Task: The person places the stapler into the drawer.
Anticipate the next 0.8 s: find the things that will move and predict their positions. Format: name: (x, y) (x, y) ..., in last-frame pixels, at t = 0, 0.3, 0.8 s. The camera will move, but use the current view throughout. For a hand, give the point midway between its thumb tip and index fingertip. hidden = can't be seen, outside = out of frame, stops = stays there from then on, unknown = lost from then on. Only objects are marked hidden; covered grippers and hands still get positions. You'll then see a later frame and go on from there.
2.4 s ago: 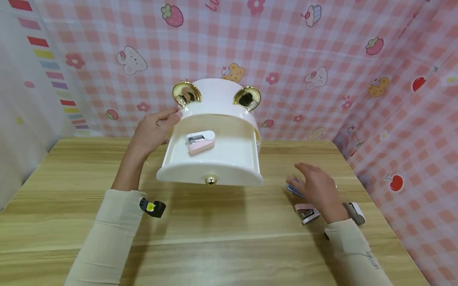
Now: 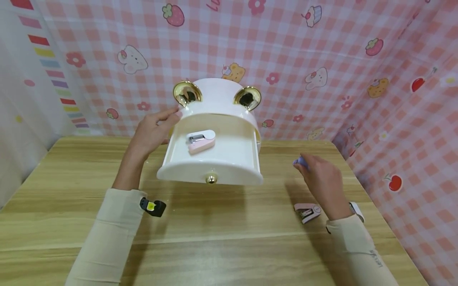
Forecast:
blue mini stapler: hidden (305, 154) (298, 146)

